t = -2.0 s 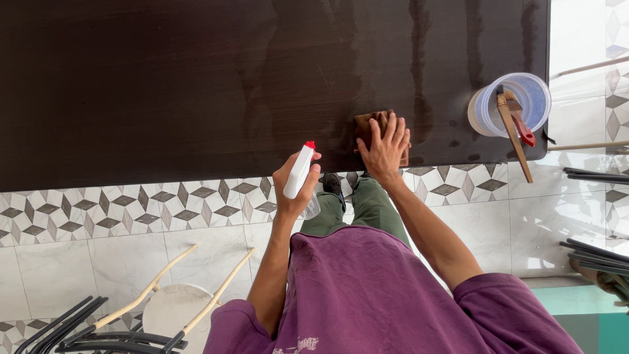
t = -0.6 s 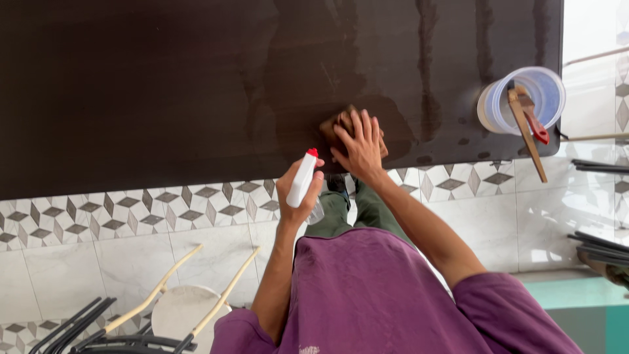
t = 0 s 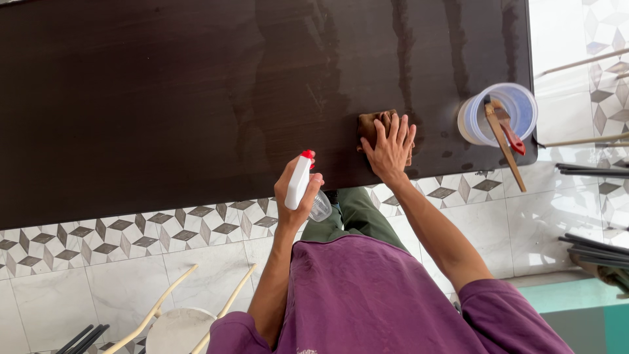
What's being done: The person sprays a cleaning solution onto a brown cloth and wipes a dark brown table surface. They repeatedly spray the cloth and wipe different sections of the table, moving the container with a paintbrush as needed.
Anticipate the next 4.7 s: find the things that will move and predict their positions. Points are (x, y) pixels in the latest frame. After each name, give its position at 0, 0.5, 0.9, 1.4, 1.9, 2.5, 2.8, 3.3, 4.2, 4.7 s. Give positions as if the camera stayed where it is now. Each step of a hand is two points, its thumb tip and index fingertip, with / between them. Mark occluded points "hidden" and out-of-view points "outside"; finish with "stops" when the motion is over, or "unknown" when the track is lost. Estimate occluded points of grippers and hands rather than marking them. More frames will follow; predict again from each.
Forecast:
white spray bottle with red nozzle: (303, 185) (299, 181) (300, 176) (303, 172) (312, 169) (298, 172) (298, 175) (290, 171) (256, 152) (241, 143)
folded brown cloth: (381, 134) (357, 133) (372, 142) (354, 115) (377, 127) (351, 104) (347, 123) (367, 95) (344, 82) (312, 53)
left hand: (319, 175)/(311, 155) (317, 171)/(308, 153) (318, 169)/(307, 149) (323, 164)/(311, 146) (333, 161)/(321, 140) (318, 164)/(305, 144) (318, 165)/(305, 145) (311, 163)/(299, 144) (275, 145)/(266, 127) (258, 133)/(251, 118)
right hand: (363, 140)/(378, 120) (338, 147)/(348, 121) (353, 153)/(368, 129) (334, 129)/(344, 101) (361, 138)/(374, 114) (332, 122)/(342, 90) (332, 141)/(338, 112) (348, 109)/(364, 78) (327, 95)/(341, 65) (294, 72)/(300, 38)

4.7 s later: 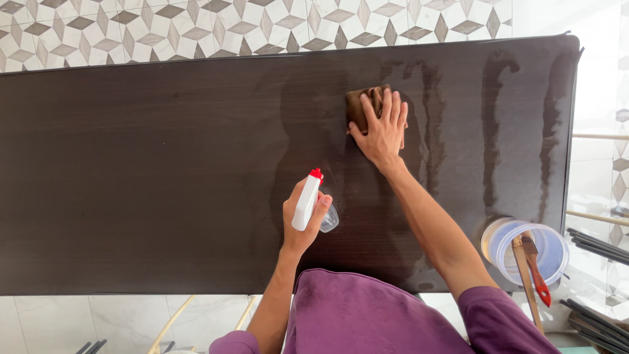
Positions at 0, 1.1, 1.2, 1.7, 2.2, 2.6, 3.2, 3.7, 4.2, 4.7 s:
white spray bottle with red nozzle: (310, 203) (299, 193) (299, 192) (294, 197) (289, 206) (296, 212) (298, 225) (307, 229) (305, 231) (303, 233)
folded brown cloth: (372, 110) (368, 93) (368, 102) (389, 71) (335, 87) (353, 123) (348, 120) (374, 151) (354, 142) (364, 169)
left hand: (329, 196)/(319, 177) (320, 183)/(308, 166) (320, 184)/(308, 166) (315, 187)/(304, 169) (309, 195)/(296, 178) (316, 204)/(304, 184) (317, 214)/(304, 195) (326, 218)/(312, 199) (324, 220)/(309, 202) (323, 222)/(308, 203)
right hand: (351, 125)/(363, 95) (348, 108)/(358, 78) (351, 120)/(358, 90) (368, 80)/(389, 51) (319, 109)/(322, 77) (344, 145)/(345, 115) (335, 140)/(336, 110) (363, 170)/(365, 142) (339, 161)/(341, 132) (358, 191)/(355, 164)

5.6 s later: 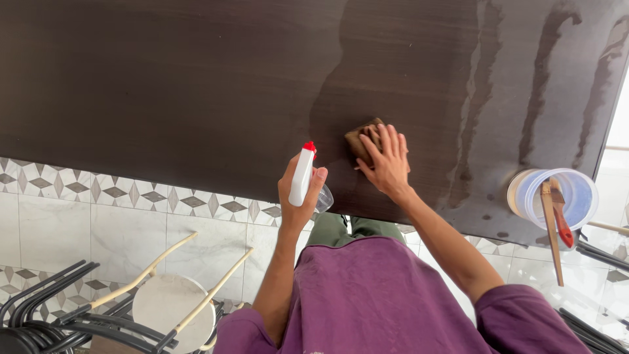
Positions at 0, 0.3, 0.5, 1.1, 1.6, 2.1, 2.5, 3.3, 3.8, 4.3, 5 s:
white spray bottle with red nozzle: (304, 178) (301, 182) (298, 182) (299, 183) (299, 182) (305, 182) (326, 183) (353, 186) (369, 194) (375, 198) (385, 201)
folded brown cloth: (371, 144) (392, 128) (379, 119) (362, 154) (352, 136) (362, 167) (361, 155) (384, 170) (391, 194) (423, 190) (423, 195)
left hand: (324, 169)/(312, 152) (321, 173)/(309, 156) (319, 174)/(306, 157) (320, 174)/(307, 156) (320, 173)/(307, 156) (326, 175)/(314, 157) (350, 176)/(337, 158) (377, 181)/(366, 159) (393, 194)/(374, 156) (396, 196)/(392, 175) (417, 205)/(401, 169)
right hand: (359, 161)/(363, 135) (376, 140)/(387, 113) (360, 132)/(370, 104) (353, 175)/(352, 147) (340, 154)/(340, 126) (356, 188)/(352, 161) (348, 175)/(351, 147) (372, 188)/(378, 162) (391, 205)/(395, 183) (445, 193)/(431, 165) (451, 188)/(416, 169)

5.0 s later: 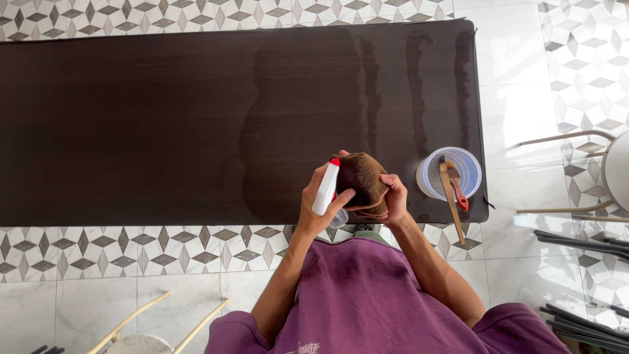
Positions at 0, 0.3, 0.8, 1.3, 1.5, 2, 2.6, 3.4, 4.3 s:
white spray bottle with red nozzle: (326, 192) (334, 196) (333, 198) (331, 202) (332, 201) (329, 199) (314, 199) (262, 203) (190, 230)
folded brown cloth: (361, 183) (369, 194) (372, 191) (369, 196) (368, 196) (365, 193) (347, 186) (292, 181) (217, 198)
clear plastic container with paintbrushes: (450, 174) (450, 174) (450, 174) (450, 174) (428, 168) (426, 164) (409, 161) (328, 154) (217, 155)
left hand: (354, 190)/(336, 162) (361, 206)/(338, 156) (360, 198)/(353, 171) (356, 202)/(349, 176) (356, 203)/(349, 176) (353, 199)/(343, 174) (336, 193)/(323, 171) (283, 192)/(264, 172) (208, 213)/(188, 202)
right hand: (383, 173)/(353, 163) (383, 171)/(354, 157) (390, 172)/(387, 167) (440, 180)/(461, 166) (440, 179)/(452, 175) (439, 182)/(434, 178) (431, 175)/(426, 171) (375, 158)/(370, 154) (275, 155)/(271, 146)

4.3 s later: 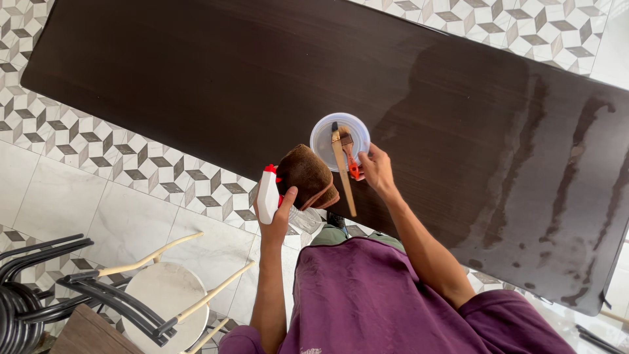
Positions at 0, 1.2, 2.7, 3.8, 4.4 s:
white spray bottle with red nozzle: (272, 199) (302, 187) (415, 200) (415, 212) (416, 213)
folded brown cloth: (307, 177) (350, 171) (502, 184) (479, 185) (476, 185)
clear plastic container with paintbrushes: (340, 142) (294, 143) stops
left hand: (295, 189)/(278, 170) (334, 180)/(319, 154) (436, 204)/(441, 187) (432, 219)/(431, 219) (431, 219)/(441, 213)
right hand: (362, 152)/(360, 141) (404, 145)/(401, 128) (510, 198)/(521, 169) (485, 201)/(500, 168) (481, 201)/(495, 170)

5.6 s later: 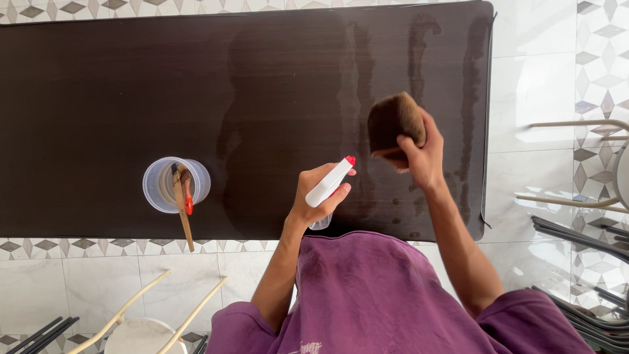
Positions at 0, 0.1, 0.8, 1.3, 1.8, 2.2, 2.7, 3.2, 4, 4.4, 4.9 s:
white spray bottle with red nozzle: (327, 186) (326, 182) (308, 147) (292, 131) (282, 128) (286, 134) (290, 146) (296, 153) (293, 160) (295, 167) (292, 174)
folded brown cloth: (396, 125) (399, 109) (396, 37) (376, 47) (368, 31) (363, 66) (378, 57) (382, 99) (369, 116) (370, 95) (367, 115)
left hand: (347, 184)/(351, 170) (345, 180)/(349, 166) (327, 137)/(321, 119) (309, 120)/(304, 106) (301, 119)/(292, 101) (308, 124)/(289, 106) (311, 135)/(292, 117) (316, 142)/(295, 118) (308, 150)/(293, 126) (310, 158)/(298, 135) (306, 166)/(293, 140)
right hand: (402, 137)/(408, 105) (405, 119)/(412, 87) (393, 55)/(398, 18) (365, 56)/(375, 34) (344, 39)/(358, 11) (346, 81)/(354, 55) (355, 69)/(364, 39) (365, 114)/(374, 89) (355, 132)/(360, 107) (353, 107)/(358, 81) (357, 134)/(358, 108)

